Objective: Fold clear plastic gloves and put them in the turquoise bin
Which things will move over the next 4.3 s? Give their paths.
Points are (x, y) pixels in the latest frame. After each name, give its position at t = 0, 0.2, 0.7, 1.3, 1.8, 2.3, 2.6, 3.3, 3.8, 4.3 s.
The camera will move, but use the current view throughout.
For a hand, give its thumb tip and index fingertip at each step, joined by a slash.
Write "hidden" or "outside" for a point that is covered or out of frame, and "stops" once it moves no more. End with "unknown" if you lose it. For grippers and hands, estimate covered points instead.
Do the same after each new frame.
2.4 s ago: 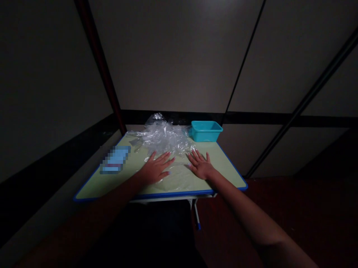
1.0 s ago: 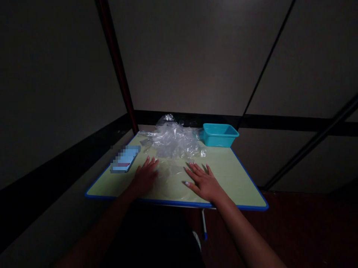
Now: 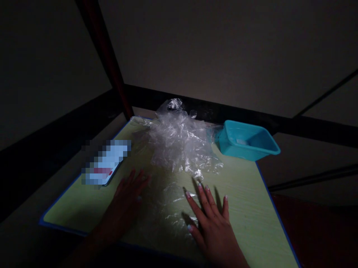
clear plastic glove: (167, 213) (167, 210) (165, 205) (164, 208) (158, 215) (163, 215) (165, 218) (168, 218) (166, 222) (167, 224)
left hand: (140, 197)/(149, 178) (141, 197)/(147, 178) (137, 193)/(144, 175) (133, 184)/(146, 173) (122, 180)/(142, 171) (127, 183)/(145, 176) (132, 192)/(144, 181) (134, 242)/(143, 231) (132, 242)/(141, 233) (127, 241)/(136, 232)
right hand: (191, 221)/(188, 195) (190, 224)/(189, 195) (192, 220)/(190, 193) (188, 219)/(190, 192) (179, 255)/(178, 221) (188, 259)/(183, 232) (189, 262)/(185, 245) (192, 264)/(185, 252) (198, 265)/(187, 255) (201, 266)/(195, 260)

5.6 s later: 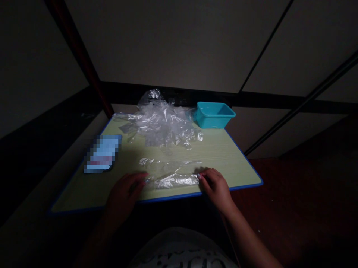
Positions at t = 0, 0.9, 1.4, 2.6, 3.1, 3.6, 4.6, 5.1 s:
clear plastic glove: (172, 174) (169, 174) (169, 174) (172, 175) (169, 173) (168, 169) (176, 168) (178, 169)
left hand: (145, 181)/(147, 176) (137, 177)/(137, 167) (136, 176)/(135, 164) (137, 176)/(138, 169) (135, 173)/(137, 165) (139, 158)/(139, 150) (161, 161)/(159, 164) (165, 163)/(163, 168)
right hand: (200, 176)/(199, 179) (200, 175)/(199, 178) (199, 177)/(196, 175) (203, 180)/(201, 182) (201, 176)/(201, 180) (198, 162)/(197, 166) (196, 161)/(195, 163) (196, 160)/(195, 162)

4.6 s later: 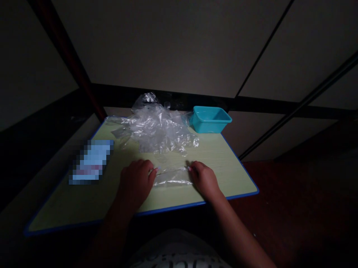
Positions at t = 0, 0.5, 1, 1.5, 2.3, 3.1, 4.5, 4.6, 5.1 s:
clear plastic glove: (169, 176) (173, 178) (173, 177) (175, 176) stops
left hand: (154, 169)/(152, 173) (159, 172)/(156, 177) (158, 173)/(156, 178) (163, 172)/(156, 179) (162, 167)/(162, 171) (164, 169)/(163, 170) (163, 169)/(164, 170) (163, 169)/(164, 170) (164, 167)/(164, 166)
right hand: (191, 169)/(190, 171) (191, 168)/(190, 170) (195, 169)/(190, 165) (197, 171)/(192, 163) (200, 171)/(197, 164) (200, 171)/(197, 165) (181, 182)/(186, 162) (185, 180)/(190, 160) (183, 185)/(189, 164)

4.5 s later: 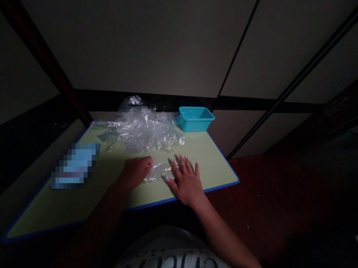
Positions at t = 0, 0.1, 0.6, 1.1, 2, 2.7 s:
clear plastic glove: (161, 172) (162, 172) (162, 172) (157, 171) (152, 169) (152, 175)
left hand: (150, 168)/(151, 168) (150, 168)/(151, 168) (151, 166)/(151, 165) (201, 180)/(194, 161) (172, 175)/(174, 160) (160, 194)/(162, 169)
right hand: (166, 178)/(172, 159) (170, 176)/(175, 158) (168, 181)/(175, 161) (177, 182)/(173, 164) (169, 184)/(174, 161) (169, 183)/(174, 161)

